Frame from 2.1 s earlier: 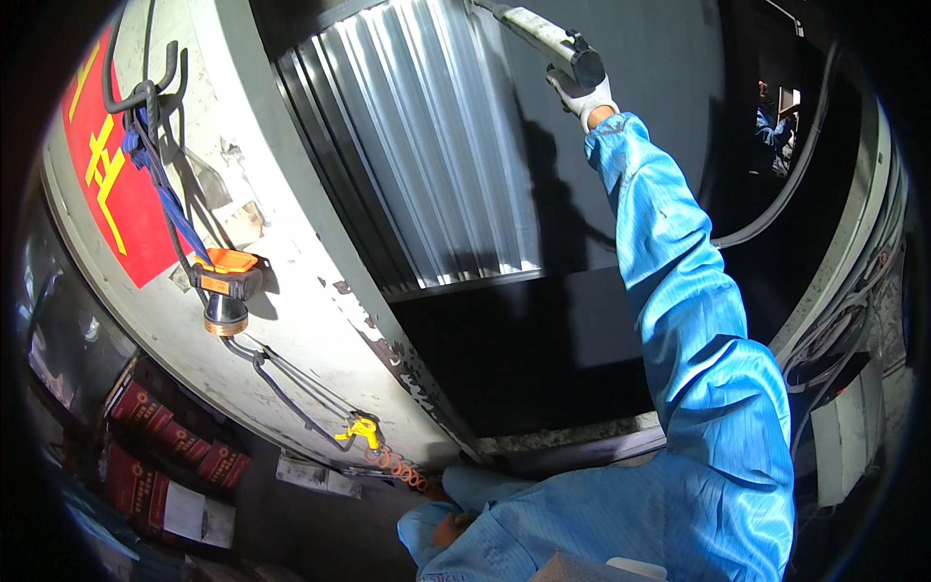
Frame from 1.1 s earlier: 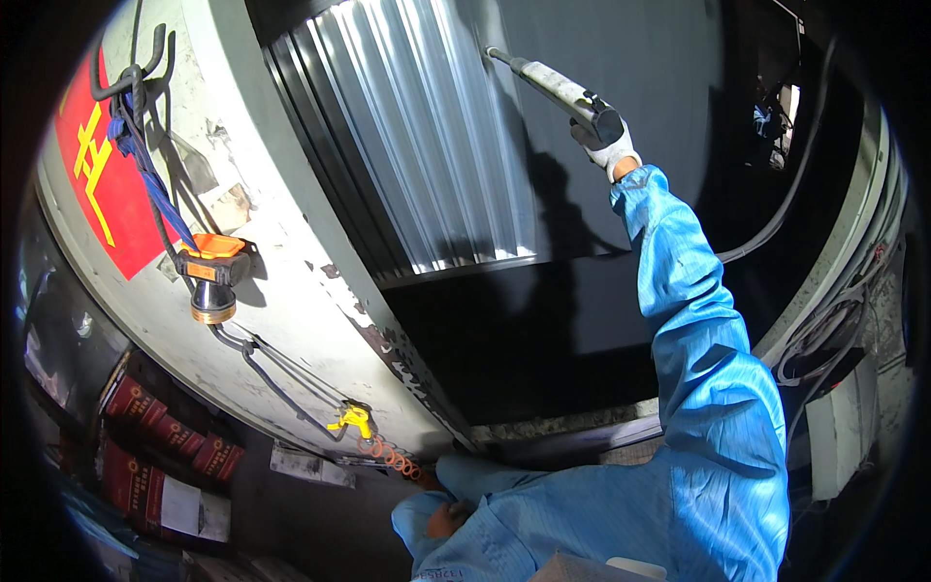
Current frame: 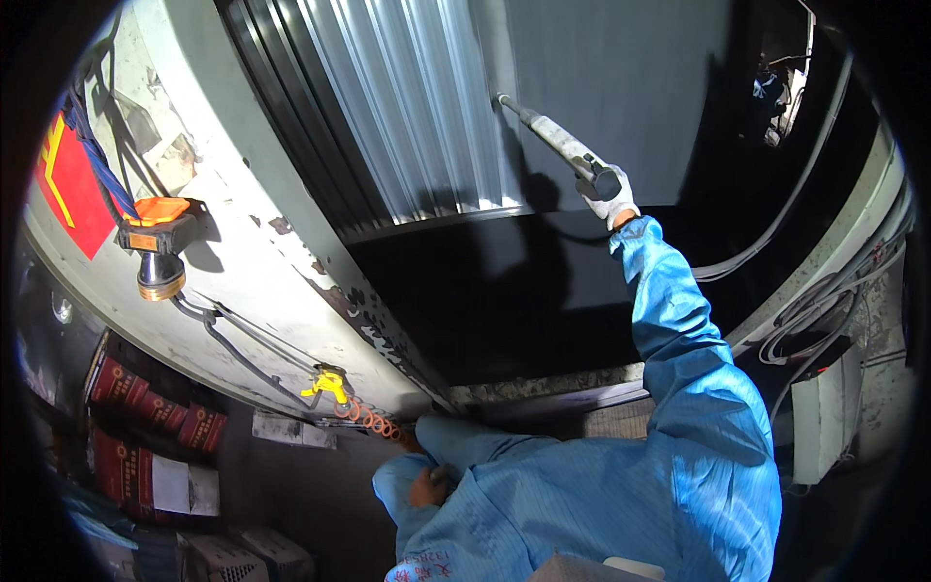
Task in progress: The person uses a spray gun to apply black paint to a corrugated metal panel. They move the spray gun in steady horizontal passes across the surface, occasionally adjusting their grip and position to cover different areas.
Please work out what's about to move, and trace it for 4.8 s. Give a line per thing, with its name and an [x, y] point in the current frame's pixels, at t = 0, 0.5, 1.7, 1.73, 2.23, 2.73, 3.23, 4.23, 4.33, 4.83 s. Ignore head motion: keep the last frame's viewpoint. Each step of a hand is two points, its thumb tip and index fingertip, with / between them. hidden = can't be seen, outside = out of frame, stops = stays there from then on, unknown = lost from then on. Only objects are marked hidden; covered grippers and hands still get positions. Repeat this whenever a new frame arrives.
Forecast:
white spray gun: [567, 147] [562, 195] [550, 256] [550, 257] [553, 271] [568, 236] [567, 177] [716, 130] [704, 170] [634, 273]
right hand: [579, 183]/[582, 172] [574, 231]/[580, 216] [561, 272]/[568, 269] [560, 274]/[568, 271] [572, 287]/[580, 284] [598, 255]/[596, 246] [587, 206]/[598, 191] [673, 149]/[668, 144] [669, 191]/[666, 188] [618, 298]/[617, 298]

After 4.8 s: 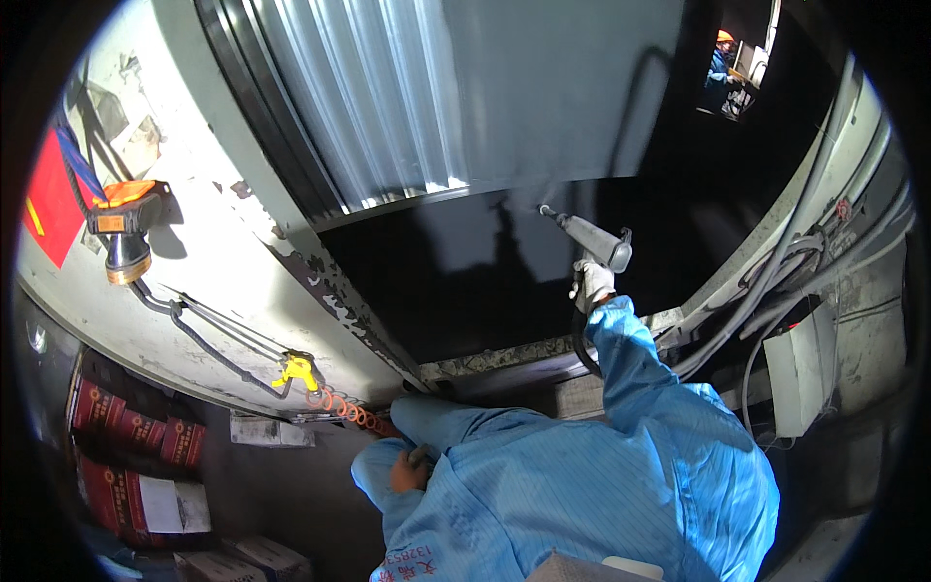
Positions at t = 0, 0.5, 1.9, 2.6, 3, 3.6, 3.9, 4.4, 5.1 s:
white spray gun: [594, 239] [634, 157] [630, 125] [602, 171] [584, 194] [567, 238] [578, 243] [608, 46] outside
right hand: [580, 264]/[579, 264] [603, 187]/[597, 179] [596, 168]/[595, 154] [580, 213]/[581, 202] [569, 232]/[569, 227] [560, 270]/[579, 243] [574, 270]/[597, 239] [583, 79]/[592, 69] outside

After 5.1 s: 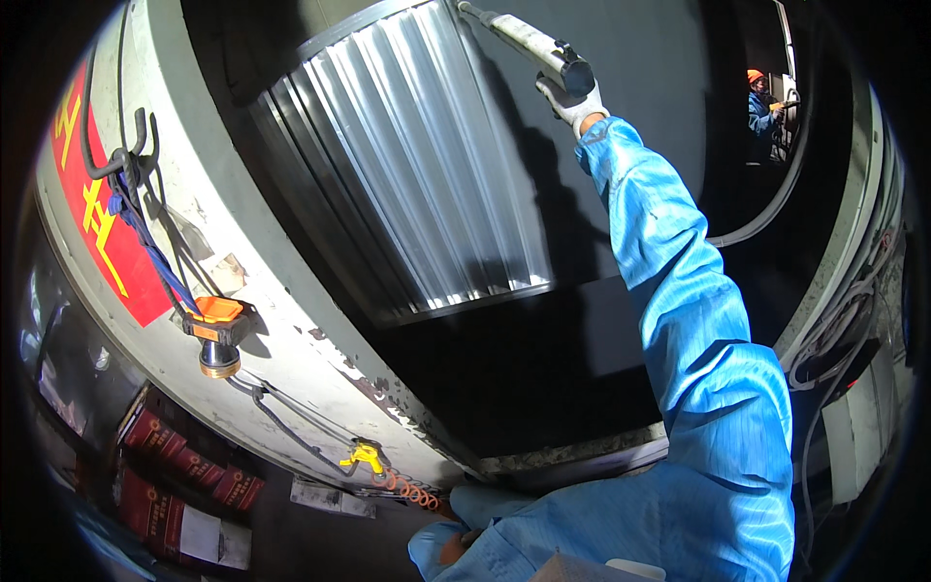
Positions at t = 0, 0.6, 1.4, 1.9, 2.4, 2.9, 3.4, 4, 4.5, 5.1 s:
white spray gun: [541, 48] [544, 52] [559, 118] [576, 163] [583, 206] [590, 245] [588, 274] [583, 305] [582, 316] [583, 339]
right hand: [534, 80]/[544, 63] [547, 93]/[554, 69] [571, 154]/[576, 144] [588, 195]/[591, 185] [598, 238]/[600, 228] [603, 272]/[606, 265] [601, 302]/[605, 293] [596, 328]/[601, 322] [586, 338]/[600, 331] [595, 353]/[606, 350]

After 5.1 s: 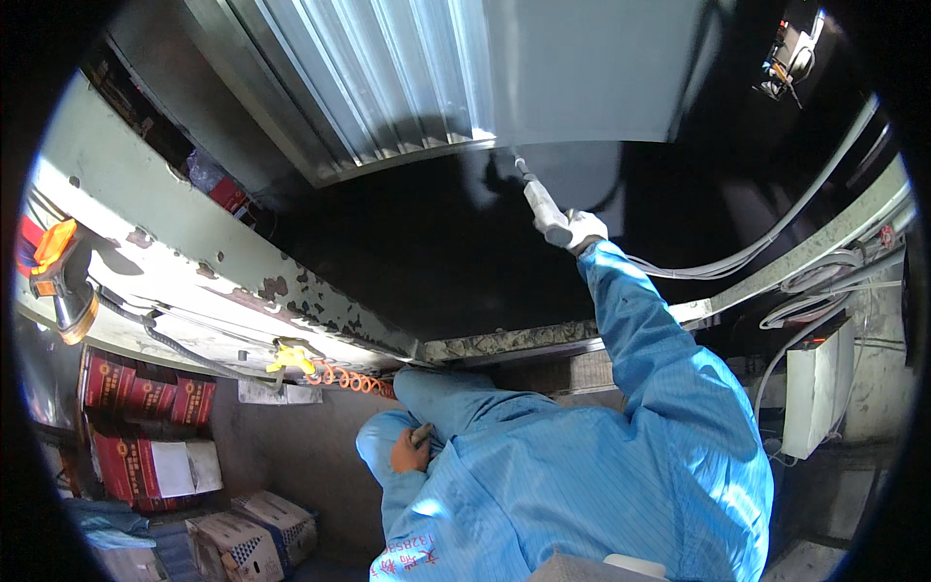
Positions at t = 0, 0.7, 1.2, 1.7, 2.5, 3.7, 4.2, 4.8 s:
white spray gun: [544, 207] [560, 183] [565, 124] [570, 48] [605, 114] [565, 195] [548, 201] [533, 195]
right hand: [557, 224]/[569, 223] [576, 209]/[588, 198] [585, 157]/[600, 148] [589, 82]/[605, 75] [612, 153]/[620, 154] [571, 214]/[584, 221] [552, 220]/[568, 223] [541, 217]/[551, 212]

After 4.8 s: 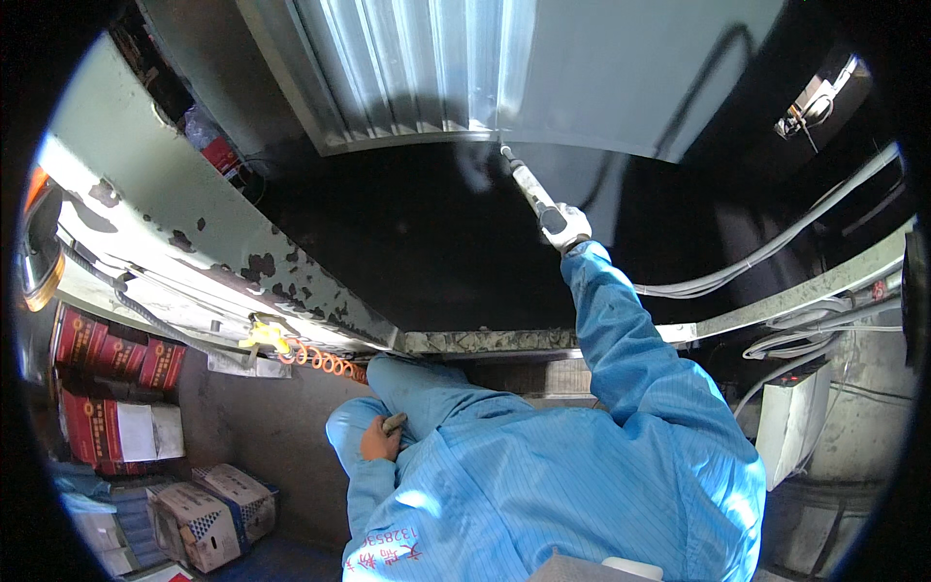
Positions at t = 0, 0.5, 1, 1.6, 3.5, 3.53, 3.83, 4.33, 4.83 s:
white spray gun: [535, 194] [546, 184] [559, 156] [581, 109] outside outside outside outside outside
right hand: [540, 217]/[551, 214] [554, 213]/[564, 215] [570, 195]/[576, 191] [587, 150]/[595, 150] outside outside outside outside [604, 24]/[615, 14]

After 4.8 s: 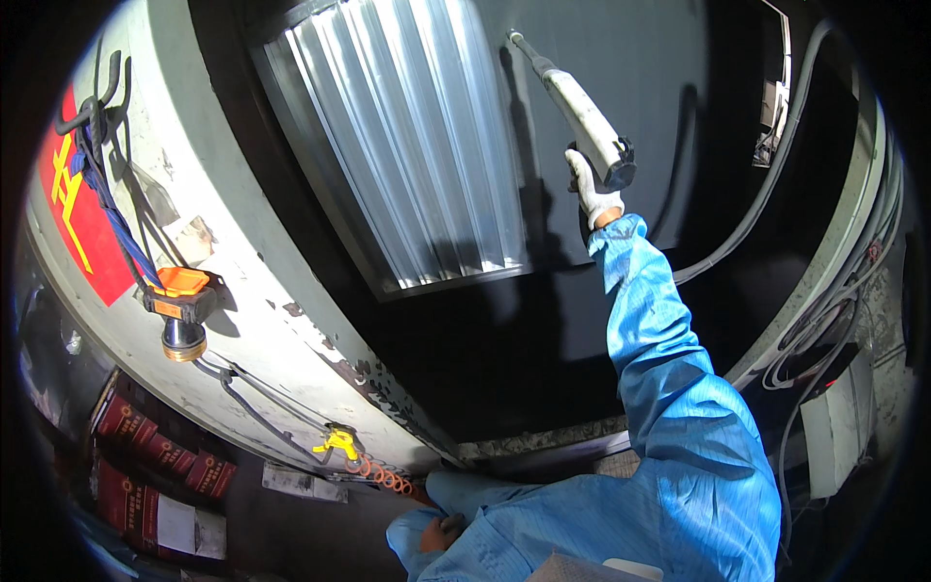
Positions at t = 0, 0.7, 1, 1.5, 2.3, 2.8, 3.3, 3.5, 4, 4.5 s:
white spray gun: [586, 116] [594, 201] [593, 227] [598, 266] [590, 318] [618, 286] [621, 317] [613, 351] [615, 401] [601, 361]
left hand: [457, 527]/[444, 527] [456, 528]/[444, 528] [455, 526]/[445, 529] [456, 530]/[441, 524] [453, 530]/[439, 524] [450, 526]/[436, 523] [379, 386]/[330, 361] [386, 354]/[336, 333] [396, 348]/[355, 327] [395, 352]/[358, 333]
right hand: [565, 161]/[572, 148] [577, 239]/[584, 225] [576, 265]/[584, 258] [580, 298]/[590, 290] [580, 350]/[597, 332] [598, 319]/[604, 311] [601, 355]/[606, 347] [597, 384]/[612, 360] [607, 434]/[622, 412] [589, 394]/[604, 371]

